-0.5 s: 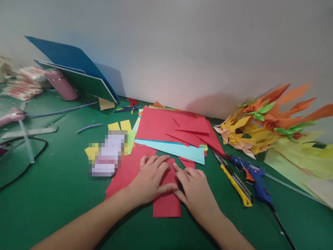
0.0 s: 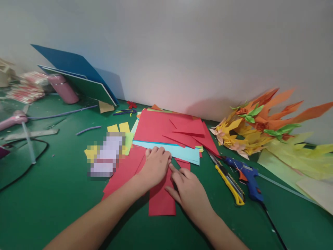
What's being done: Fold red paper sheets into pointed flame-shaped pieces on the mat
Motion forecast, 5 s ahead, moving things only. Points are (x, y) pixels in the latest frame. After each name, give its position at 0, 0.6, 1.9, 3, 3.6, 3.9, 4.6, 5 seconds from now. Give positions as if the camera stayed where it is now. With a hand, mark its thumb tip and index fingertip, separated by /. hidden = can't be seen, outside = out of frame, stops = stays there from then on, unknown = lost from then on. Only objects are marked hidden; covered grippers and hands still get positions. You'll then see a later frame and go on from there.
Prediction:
red paper sheet with creases: (162, 187) (163, 188) (159, 179) (160, 161) (159, 187) (164, 187) (161, 184) (162, 176)
left hand: (168, 158)/(169, 161) (169, 160)/(171, 165) (166, 152)/(166, 157) (152, 137)/(155, 138) (155, 154)/(157, 152) (155, 157)/(161, 161) (154, 165)/(161, 162) (158, 172)/(165, 167)
right hand: (166, 185)/(168, 177) (166, 185)/(169, 176) (168, 187)/(168, 191) (171, 185)/(176, 201) (171, 182)/(161, 180) (168, 186)/(157, 186) (173, 186)/(158, 186) (169, 181)/(167, 188)

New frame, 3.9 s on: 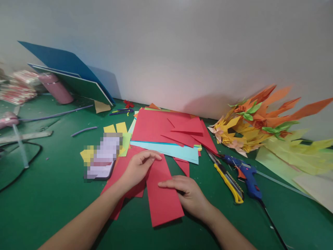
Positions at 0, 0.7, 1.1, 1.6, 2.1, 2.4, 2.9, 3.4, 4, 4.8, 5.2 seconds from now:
red paper sheet with creases: (162, 188) (159, 185) (160, 177) (163, 180) (166, 183) (163, 187) (163, 184) (162, 184) (161, 185) (162, 186) (161, 192)
left hand: (152, 158)/(159, 161) (152, 166)/(159, 163) (156, 173)/(163, 168) (161, 174)/(160, 174) (163, 178)/(162, 167) (163, 175)/(163, 171) (162, 170)/(160, 172) (161, 170)/(159, 173) (162, 170)/(156, 177) (161, 170)/(154, 177) (166, 177)/(166, 180)
right hand: (166, 187)/(155, 187) (171, 187)/(156, 188) (167, 183)/(166, 188) (169, 178)/(174, 187) (172, 174)/(174, 181) (170, 176)/(175, 184) (174, 174)/(175, 179) (174, 172)/(174, 179) (173, 173)/(177, 184) (169, 174)/(175, 188) (166, 178)/(175, 191)

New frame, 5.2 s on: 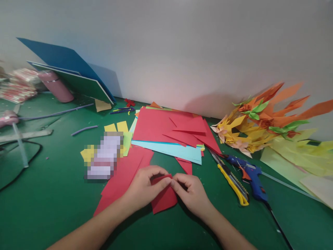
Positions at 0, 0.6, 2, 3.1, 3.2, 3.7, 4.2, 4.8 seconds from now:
red paper sheet with creases: (163, 194) (142, 166) (161, 170) (164, 175) (163, 174) (168, 166) (179, 169) (179, 171)
left hand: (168, 178)/(169, 181) (141, 147)/(133, 155) (163, 176)/(161, 158) (168, 186)/(165, 162) (168, 183)/(165, 160) (164, 183)/(159, 149) (172, 197)/(174, 178) (176, 187)/(167, 162)
right hand: (169, 179)/(178, 193) (169, 181)/(167, 195) (181, 174)/(175, 161) (181, 178)/(168, 164) (180, 178)/(168, 166) (181, 170)/(174, 177) (194, 162)/(192, 172) (183, 176)/(179, 179)

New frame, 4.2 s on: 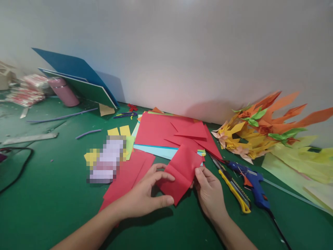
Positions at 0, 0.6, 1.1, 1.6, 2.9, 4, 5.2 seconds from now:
red paper sheet with creases: (181, 174) (181, 175) (178, 179) (175, 190) (172, 200) (168, 196) (165, 195)
left hand: (174, 201)/(175, 183) (178, 191)/(169, 167) (181, 197)/(172, 165) unknown
right hand: (196, 167)/(193, 177) (185, 180)/(180, 184) (183, 182)/(178, 172) (196, 172)/(194, 167) (182, 177)/(177, 178) (179, 181)/(171, 183) (179, 190)/(165, 187)

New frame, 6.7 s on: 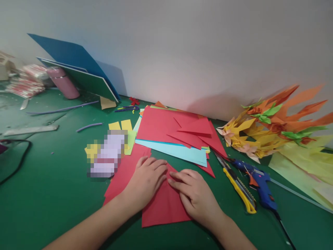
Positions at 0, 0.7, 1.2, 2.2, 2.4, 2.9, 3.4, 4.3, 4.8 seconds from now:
left hand: (163, 173)/(167, 173) (165, 178)/(168, 174) (166, 178)/(167, 175) (161, 174)/(161, 165) (152, 166)/(154, 149) (161, 175)/(163, 185) (163, 181)/(168, 184) (166, 185)/(171, 188) (168, 186)/(171, 190)
right hand: (182, 186)/(166, 183) (177, 181)/(171, 184) (184, 176)/(189, 192) (178, 178)/(168, 162) (176, 176)/(167, 164) (176, 175)/(167, 166) (175, 175)/(168, 165) (176, 176)/(167, 164) (174, 177)/(164, 163)

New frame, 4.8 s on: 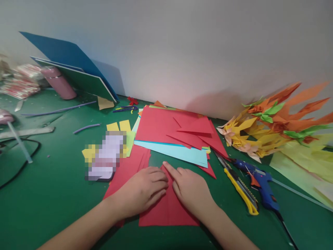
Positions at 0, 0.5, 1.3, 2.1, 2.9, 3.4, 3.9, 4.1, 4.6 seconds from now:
red paper sheet with creases: (168, 194) (168, 195) (168, 197) (166, 197) (166, 197) (164, 199) stops
left hand: (168, 189)/(171, 192) (165, 191)/(168, 193) (165, 200)/(166, 197) (154, 179)/(145, 189) (159, 182)/(164, 183) (156, 181)/(167, 179) (155, 182)/(169, 175) stops
right hand: (174, 179)/(164, 164) (175, 178)/(164, 163) (175, 180)/(164, 164) (175, 179)/(163, 163) (161, 190)/(167, 164) (180, 171)/(174, 172) (179, 178)/(170, 176) (180, 180)/(171, 178) (180, 180)/(172, 181)

